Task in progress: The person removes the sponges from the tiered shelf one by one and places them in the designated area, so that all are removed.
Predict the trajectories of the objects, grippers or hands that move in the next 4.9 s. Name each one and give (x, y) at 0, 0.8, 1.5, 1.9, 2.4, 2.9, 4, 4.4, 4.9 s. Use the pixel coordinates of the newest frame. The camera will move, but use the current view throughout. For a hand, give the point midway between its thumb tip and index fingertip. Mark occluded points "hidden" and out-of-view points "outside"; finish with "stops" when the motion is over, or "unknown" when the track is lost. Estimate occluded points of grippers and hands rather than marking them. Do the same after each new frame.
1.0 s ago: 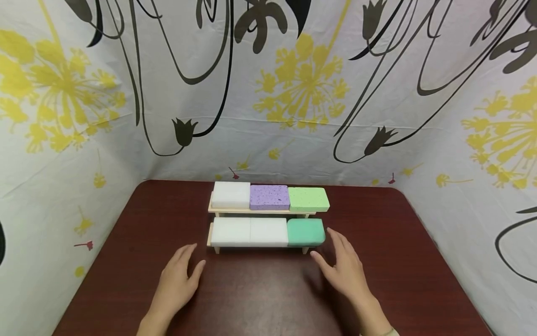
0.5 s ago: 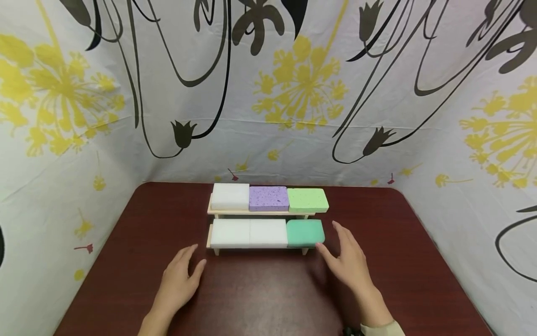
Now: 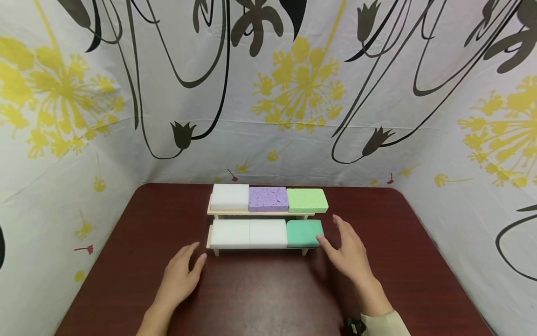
light green sponge: (307, 200) (307, 200) (307, 200) (307, 200) (307, 200) (308, 200) (312, 200) (317, 201) (326, 202)

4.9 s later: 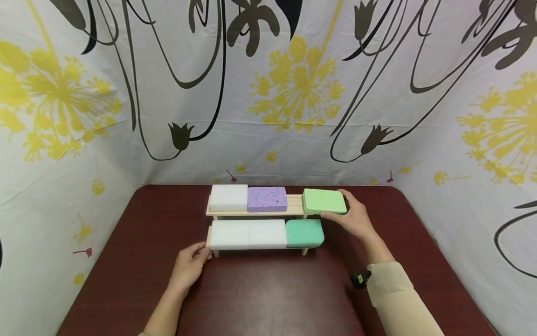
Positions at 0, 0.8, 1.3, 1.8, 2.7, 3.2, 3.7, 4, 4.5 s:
light green sponge: (325, 202) (338, 203) (337, 207) (334, 213) stops
right hand: (336, 201) (349, 203) (349, 207) (343, 213) (339, 216) (341, 208) (335, 198) (331, 195) (322, 194)

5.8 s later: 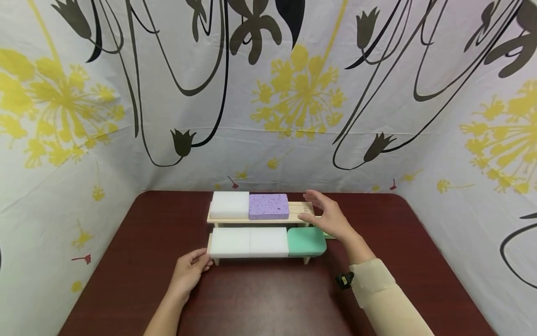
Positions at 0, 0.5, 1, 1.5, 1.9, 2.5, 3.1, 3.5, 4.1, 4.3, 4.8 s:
purple sponge: (268, 206) (268, 206) (268, 206) (268, 206) (268, 206) (269, 205) (273, 206) (278, 206) (285, 207) (287, 207) (293, 208)
right hand: (306, 204) (299, 204) (295, 204) (291, 205) (288, 205) (283, 205) (287, 205) (293, 206) (298, 207) (301, 207) (307, 207)

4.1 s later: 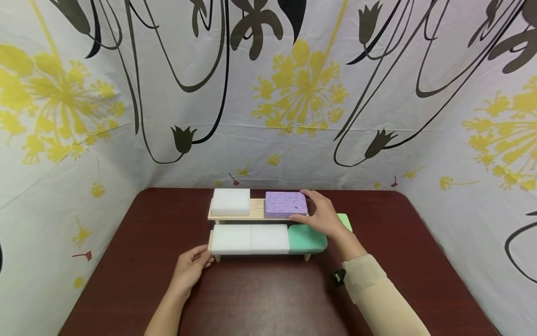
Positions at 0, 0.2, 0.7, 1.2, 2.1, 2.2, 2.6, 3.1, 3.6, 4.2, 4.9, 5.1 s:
purple sponge: (286, 204) (288, 204) (294, 205) (300, 203) (310, 204) (311, 205) (317, 205) (325, 205) (331, 205) (338, 206) (345, 210) (348, 212)
right hand: (299, 205) (302, 205) (308, 204) (314, 203) (324, 204) (325, 205) (331, 206) (339, 205) (346, 205) (351, 207) (359, 210) (362, 212)

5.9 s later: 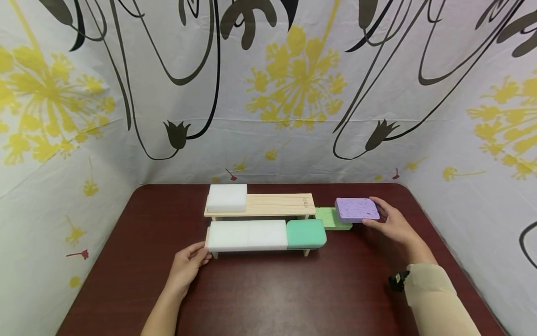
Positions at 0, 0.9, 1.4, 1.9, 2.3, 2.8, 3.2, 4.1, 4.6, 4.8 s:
purple sponge: (357, 210) (364, 211) (368, 211) (372, 213) (369, 215) (364, 216) stops
right hand: (371, 210) (380, 213) (384, 213) (386, 215) (383, 217) (382, 218) (385, 215) (376, 203) (361, 203) (354, 203)

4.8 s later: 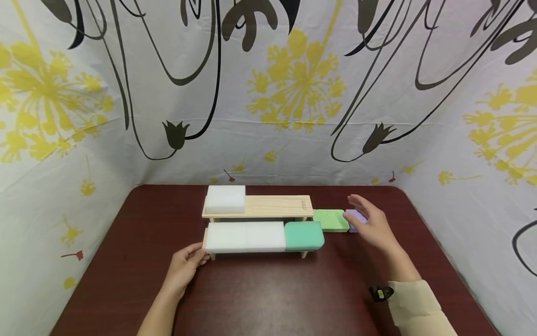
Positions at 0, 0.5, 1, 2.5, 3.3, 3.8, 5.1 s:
right hand: (352, 205) (340, 205) (332, 205) (300, 204) (288, 202) (276, 203) (255, 197)

